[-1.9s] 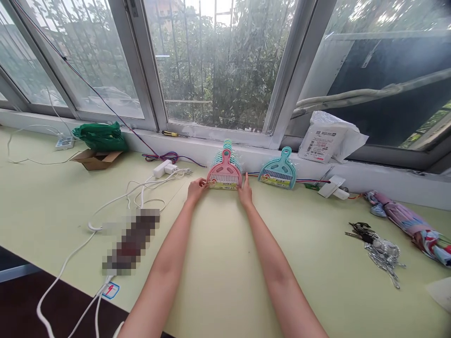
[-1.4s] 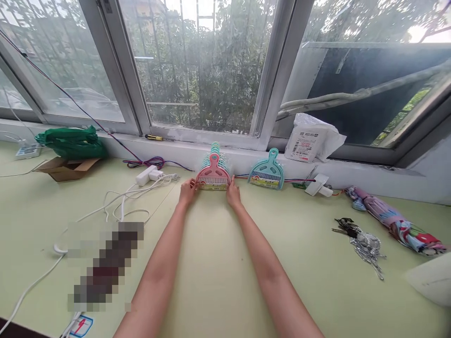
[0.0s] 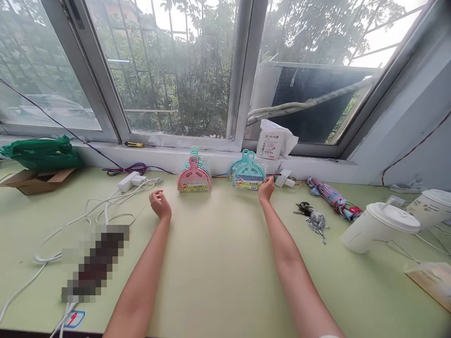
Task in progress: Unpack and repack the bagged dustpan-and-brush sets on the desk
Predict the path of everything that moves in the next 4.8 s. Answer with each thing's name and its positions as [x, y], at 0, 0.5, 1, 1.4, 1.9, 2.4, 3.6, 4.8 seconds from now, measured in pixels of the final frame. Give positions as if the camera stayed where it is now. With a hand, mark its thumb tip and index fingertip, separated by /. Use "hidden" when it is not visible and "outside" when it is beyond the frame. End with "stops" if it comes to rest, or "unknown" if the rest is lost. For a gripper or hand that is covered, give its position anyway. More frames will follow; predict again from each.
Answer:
teal dustpan: [248, 173] [223, 220] [218, 210] [225, 213] [225, 220] [241, 209] hidden [234, 224]
small teal brush with blue bristles: [248, 177] [224, 223] [219, 212] [226, 216] [227, 221] [241, 212] hidden [234, 230]
clear plastic bag: [248, 175] [223, 223] [219, 215] [225, 215] [215, 208] [160, 207] [151, 214] [151, 214]
colorful paper label: [247, 185] [225, 237] [224, 224] [232, 227] [235, 228] [248, 220] [295, 221] [295, 221]
left hand: [162, 193]/[165, 191] [215, 214]/[216, 212] [208, 213]/[203, 206] [214, 216]/[212, 208] [197, 208]/[203, 208] [177, 210]/[178, 205] unknown
right hand: [267, 180]/[264, 179] [241, 219]/[241, 215] [236, 221]/[234, 222] [237, 225]/[240, 220] [239, 224]/[241, 219] [250, 219]/[252, 216] [269, 217]/[264, 223] [239, 218]/[242, 216]

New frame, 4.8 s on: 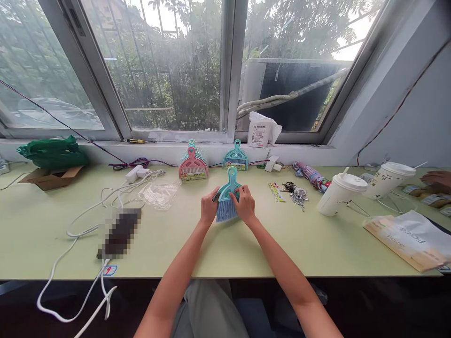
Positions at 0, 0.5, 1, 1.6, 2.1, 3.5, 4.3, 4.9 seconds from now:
teal dustpan: [228, 197] [209, 200] [213, 203] [241, 209] [239, 209] [216, 189] [216, 193] [223, 193]
small teal brush with blue bristles: [228, 202] [249, 209] [255, 211] [241, 210] [240, 211] [218, 191] [217, 194] [224, 196]
colorful paper label: [276, 192] [276, 192] [276, 192] [276, 192] [276, 192] [269, 191] [244, 194] [227, 197]
left hand: [221, 194]/[222, 187] [194, 197]/[195, 195] [197, 198]/[198, 200] [226, 208]/[225, 209] [218, 207]/[225, 205] [210, 189]/[212, 187] [213, 193]/[209, 188] [222, 199]/[217, 191]
right hand: [231, 192]/[234, 192] [250, 196]/[254, 199] [251, 202]/[254, 202] [232, 203]/[232, 203] [229, 206]/[228, 205] [278, 199]/[271, 192] [248, 193]/[246, 191] [225, 201]/[226, 196]

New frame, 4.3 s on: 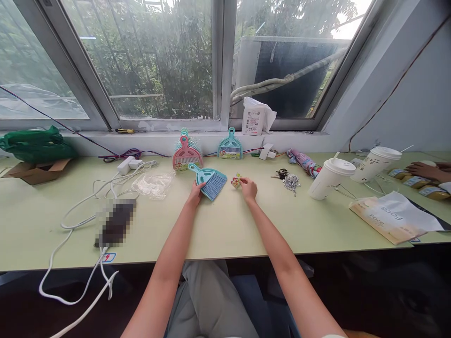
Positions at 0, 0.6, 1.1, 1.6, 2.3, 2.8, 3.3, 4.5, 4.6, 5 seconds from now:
teal dustpan: [210, 181] [217, 181] [222, 181] [226, 181] [226, 182] [223, 190] [224, 185] [227, 186] stops
small teal brush with blue bristles: [211, 183] [218, 184] [223, 184] [227, 182] [228, 184] [225, 190] [225, 186] [229, 187] stops
clear plastic bag: [153, 185] [153, 185] [153, 185] [167, 193] [189, 193] [183, 189] [194, 180] [192, 186] [193, 187] [202, 178]
colorful paper label: [237, 181] [221, 185] [224, 184] [228, 184] [229, 183] [227, 190] [226, 186] [231, 186] stops
left hand: [207, 182]/[203, 177] [216, 187]/[211, 180] [215, 185]/[215, 177] [187, 185]/[185, 181] [204, 195]/[206, 189] [198, 185]/[199, 186] [209, 183]/[210, 185] [207, 185]/[209, 188] [209, 185]/[210, 188] [219, 184]/[216, 181]
right hand: [241, 180]/[239, 179] [219, 189]/[220, 184] [226, 186]/[230, 181] [231, 185]/[235, 182] [234, 184]/[236, 180] [231, 190]/[232, 185] [229, 185]/[231, 183] [234, 186]/[235, 182] [233, 186]/[235, 182] [230, 184]/[233, 182]

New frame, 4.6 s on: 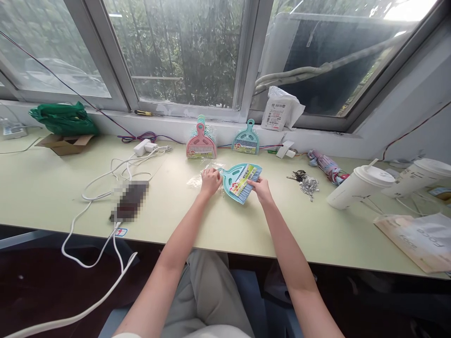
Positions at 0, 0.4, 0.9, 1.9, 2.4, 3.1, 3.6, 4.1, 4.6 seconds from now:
teal dustpan: [239, 180] [240, 177] [242, 168] [253, 162] [252, 164] [247, 164] [245, 164] [235, 164] [232, 168]
small teal brush with blue bristles: [240, 181] [242, 179] [244, 171] [255, 165] [253, 166] [248, 167] [247, 168] [236, 167] [232, 171]
clear plastic bag: [204, 177] [216, 169] [229, 160] [253, 157] [252, 162] [247, 164] [245, 165] [235, 166] [232, 169]
colorful paper label: [244, 180] [243, 178] [246, 172] [256, 170] [255, 169] [250, 170] [250, 174] [238, 172] [233, 176]
left hand: [221, 177]/[221, 180] [231, 176]/[229, 173] [234, 173]/[236, 171] [244, 180]/[244, 173] [244, 178]/[242, 172] [240, 175]/[236, 170] [240, 176]/[236, 170] [226, 171]/[223, 166] [225, 176]/[224, 172]
right hand: [246, 181]/[248, 177] [243, 179]/[246, 176] [247, 175]/[250, 172] [256, 172]/[259, 170] [255, 173]/[258, 171] [252, 174]/[254, 170] [251, 174]/[253, 171] [261, 173]/[257, 172] [248, 178]/[245, 178]

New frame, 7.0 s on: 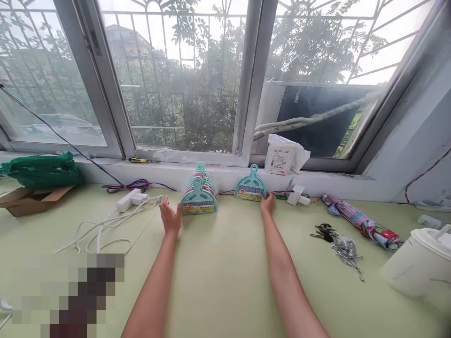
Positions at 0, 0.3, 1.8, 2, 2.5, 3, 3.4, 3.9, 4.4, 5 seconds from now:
teal dustpan: [251, 186] [253, 193] [235, 226] [241, 229] [243, 238] [259, 228] [253, 233] [237, 235] [233, 235] [248, 250]
small teal brush with blue bristles: [250, 189] [253, 196] [238, 232] [244, 236] [246, 242] [261, 233] [257, 238] [241, 240] [235, 242] [249, 252]
clear plastic bag: [251, 187] [253, 194] [234, 232] [241, 233] [227, 226] [172, 223] [138, 239] stops
colorful paper label: [249, 195] [252, 204] [242, 246] [250, 249] [259, 252] [266, 241] [263, 244] [249, 249] [337, 260] [337, 260]
left hand: [180, 203]/[168, 194] [196, 206]/[203, 194] [231, 239]/[224, 227] [235, 240]/[229, 227] [205, 229]/[211, 228] [173, 234]/[175, 227] [194, 227]/[196, 224] [229, 242]/[225, 235] [223, 236]/[219, 229] [230, 239]/[234, 229]
right hand: [264, 193]/[266, 193] [270, 200]/[270, 200] [251, 247]/[248, 252] [258, 245]/[260, 239] [265, 248]/[264, 237] [274, 244]/[276, 237] [268, 247]/[271, 239] [244, 252]/[247, 241] [279, 238]/[274, 244] [247, 230]/[249, 232]

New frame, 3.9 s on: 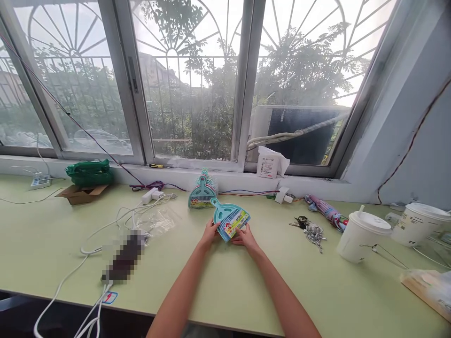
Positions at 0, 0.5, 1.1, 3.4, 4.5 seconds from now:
teal dustpan: [230, 219] [227, 220] [236, 228] [221, 227] [221, 227]
small teal brush with blue bristles: [231, 221] [228, 223] [236, 227] [259, 232] [259, 232]
colorful paper label: [235, 223] [293, 230] stops
left hand: [223, 221]/[221, 218] [219, 219]/[217, 215] [223, 218]/[227, 214] [202, 224]/[205, 225] [202, 225]/[205, 226]
right hand: [233, 227]/[237, 223] [260, 221]/[256, 226] [236, 214]/[238, 216] unknown

